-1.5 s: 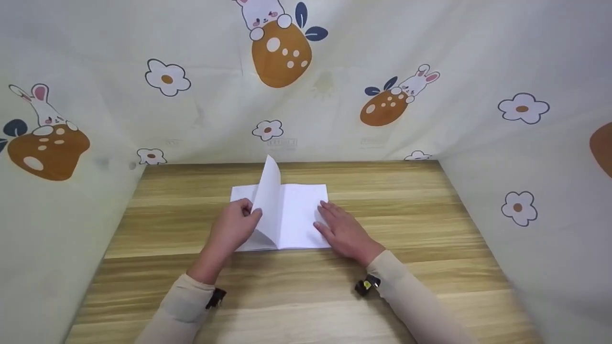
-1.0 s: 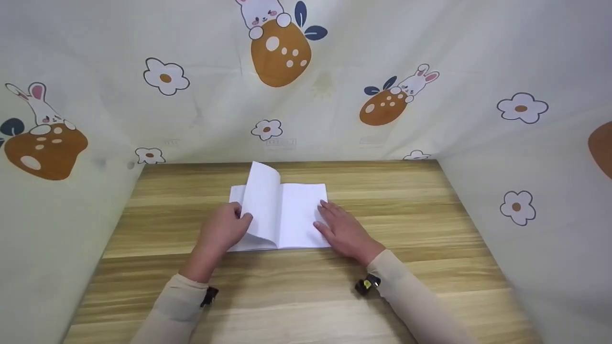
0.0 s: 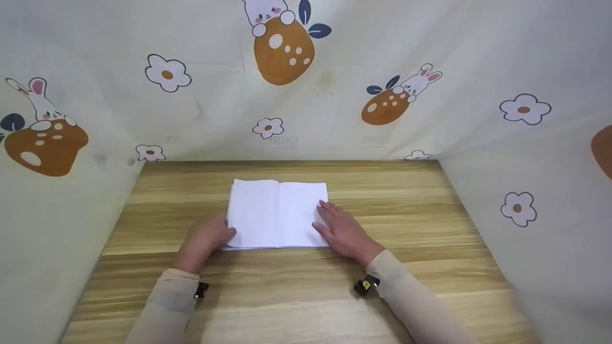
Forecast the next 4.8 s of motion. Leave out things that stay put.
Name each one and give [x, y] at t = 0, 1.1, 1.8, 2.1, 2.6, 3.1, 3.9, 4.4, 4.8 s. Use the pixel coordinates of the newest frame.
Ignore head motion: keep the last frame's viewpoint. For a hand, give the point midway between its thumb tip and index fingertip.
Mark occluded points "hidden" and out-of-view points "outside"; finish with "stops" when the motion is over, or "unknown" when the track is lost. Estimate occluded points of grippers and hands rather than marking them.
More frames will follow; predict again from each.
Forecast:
left hand: [225, 237] [262, 221] [261, 227] unknown

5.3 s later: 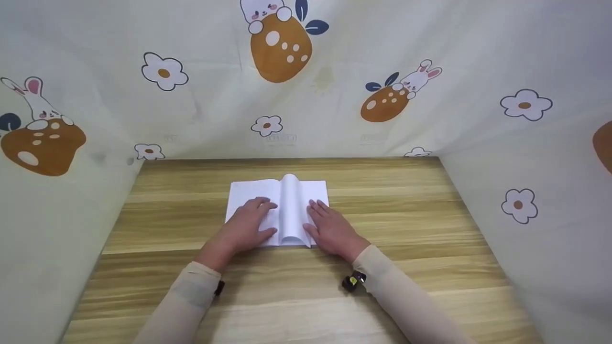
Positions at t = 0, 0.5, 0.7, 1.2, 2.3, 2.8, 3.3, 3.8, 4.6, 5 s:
left hand: [273, 221] [293, 231] [292, 232] [288, 231] [266, 212] [251, 217] [242, 218] [237, 228] [241, 227] [271, 211]
right hand: [303, 219] [302, 218] [302, 218] [305, 216] [323, 217] unknown

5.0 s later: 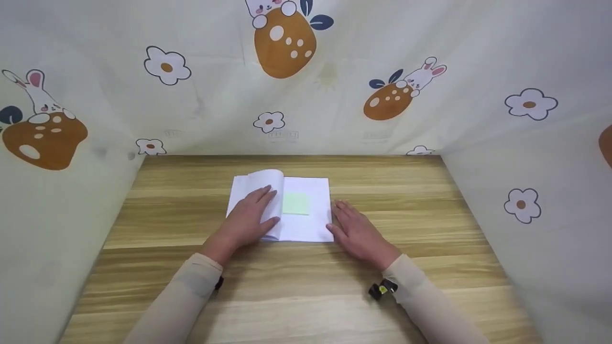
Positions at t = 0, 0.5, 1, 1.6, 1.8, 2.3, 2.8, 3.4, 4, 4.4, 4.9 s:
light green sticky note: [295, 204] [295, 204] [295, 204] [295, 204] [295, 204] [291, 202] [289, 198] [287, 195] [294, 184] [313, 177] [341, 174]

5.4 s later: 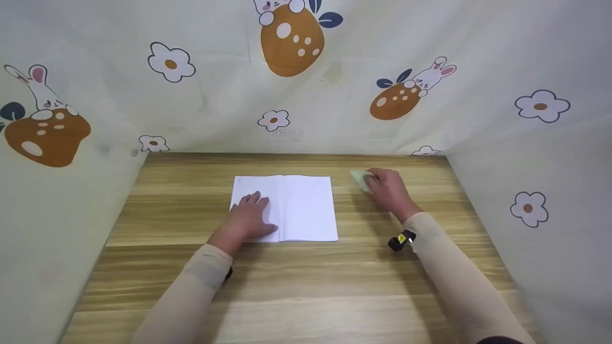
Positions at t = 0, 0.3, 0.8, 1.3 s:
light green sticky note: [362, 181] [368, 182] [363, 197] hidden
right hand: [361, 182] [369, 188] [366, 205] unknown

